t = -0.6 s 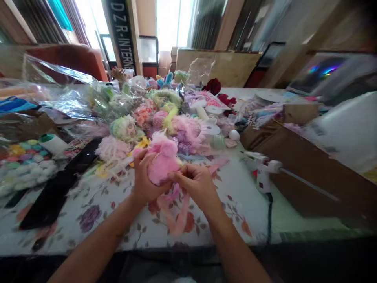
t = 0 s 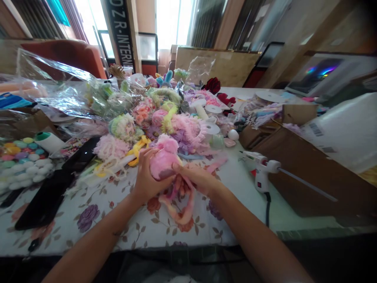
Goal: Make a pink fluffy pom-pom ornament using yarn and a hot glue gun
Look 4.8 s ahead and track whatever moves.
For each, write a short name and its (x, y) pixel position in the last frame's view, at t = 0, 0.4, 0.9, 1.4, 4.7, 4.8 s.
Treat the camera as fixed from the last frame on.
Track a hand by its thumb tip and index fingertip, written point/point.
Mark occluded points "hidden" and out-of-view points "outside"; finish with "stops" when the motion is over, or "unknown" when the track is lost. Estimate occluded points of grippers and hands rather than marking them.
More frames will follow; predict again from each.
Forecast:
left hand: (172, 173)/(159, 151) (170, 171)/(157, 150) (171, 171)/(156, 148) (170, 167)/(155, 151) (151, 150)/(164, 151) (162, 158)/(165, 149)
right hand: (170, 161)/(177, 190) (169, 161)/(168, 167) unknown

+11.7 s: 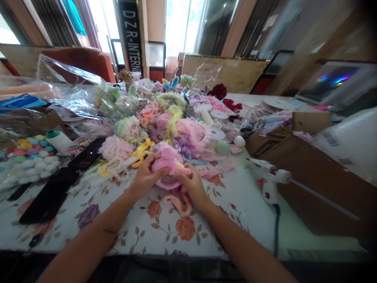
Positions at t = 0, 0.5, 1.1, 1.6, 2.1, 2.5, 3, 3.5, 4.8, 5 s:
pink fluffy yarn ornament: (168, 167) (170, 164) (171, 163) (173, 167) (170, 168) (162, 158) (167, 165) (169, 167) stops
left hand: (169, 167)/(163, 159) (168, 171)/(165, 156) (171, 176)/(167, 151) (173, 165)/(170, 150) (169, 161)/(167, 151) (158, 155)/(154, 152) (161, 160)/(164, 157) (171, 173)/(171, 155) (167, 172)/(167, 158) (166, 169)/(164, 157)

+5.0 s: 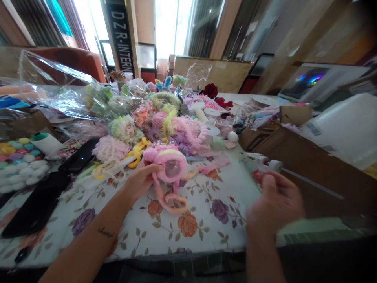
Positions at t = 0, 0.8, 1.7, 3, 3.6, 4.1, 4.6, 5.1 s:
white hot glue gun: (264, 165) (242, 186) (200, 197) (199, 197) (204, 196) stops
left hand: (165, 166)/(162, 154) (165, 163)/(159, 143) (166, 166)/(159, 141) (166, 164)/(161, 145) stops
right hand: (264, 172)/(265, 171) (221, 192)/(217, 191) (184, 205)/(183, 220) (185, 203)/(181, 216) (185, 203)/(185, 225) (184, 202)/(188, 226) (188, 200)/(188, 223) (186, 200)/(184, 222)

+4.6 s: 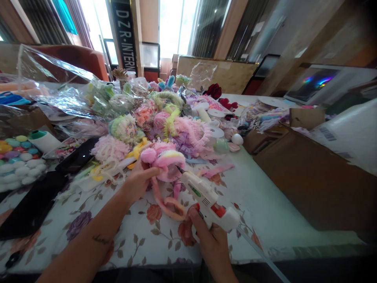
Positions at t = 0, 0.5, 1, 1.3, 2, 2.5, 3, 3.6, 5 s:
right hand: (189, 207)/(188, 231) (188, 207)/(184, 230) (187, 206)/(183, 219) (188, 206)/(183, 218) (190, 205)/(185, 220) (188, 207)/(185, 228) (192, 204)/(190, 228) (189, 203)/(186, 222) (191, 201)/(187, 222)

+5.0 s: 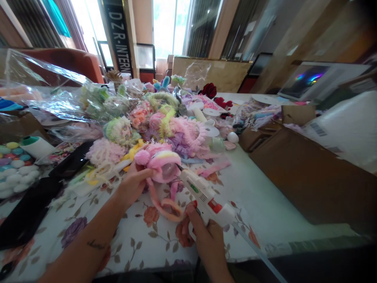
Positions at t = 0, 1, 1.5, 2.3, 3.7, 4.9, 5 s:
pink fluffy yarn ornament: (161, 162) (160, 161) (157, 159) (154, 163) (147, 155) stops
white hot glue gun: (206, 199) (201, 203) (262, 196) (265, 168) stops
left hand: (160, 169)/(156, 149) (158, 168)/(155, 153) (150, 165)/(144, 161) (142, 155)/(143, 149) (150, 159)/(132, 147) (153, 161)/(133, 147) (153, 161)/(134, 148)
right hand: (187, 201)/(184, 222) (183, 206)/(182, 233) (236, 196)/(231, 198) (254, 178)/(256, 183) (165, 172)/(171, 166) (158, 169)/(158, 177) (158, 168)/(157, 176)

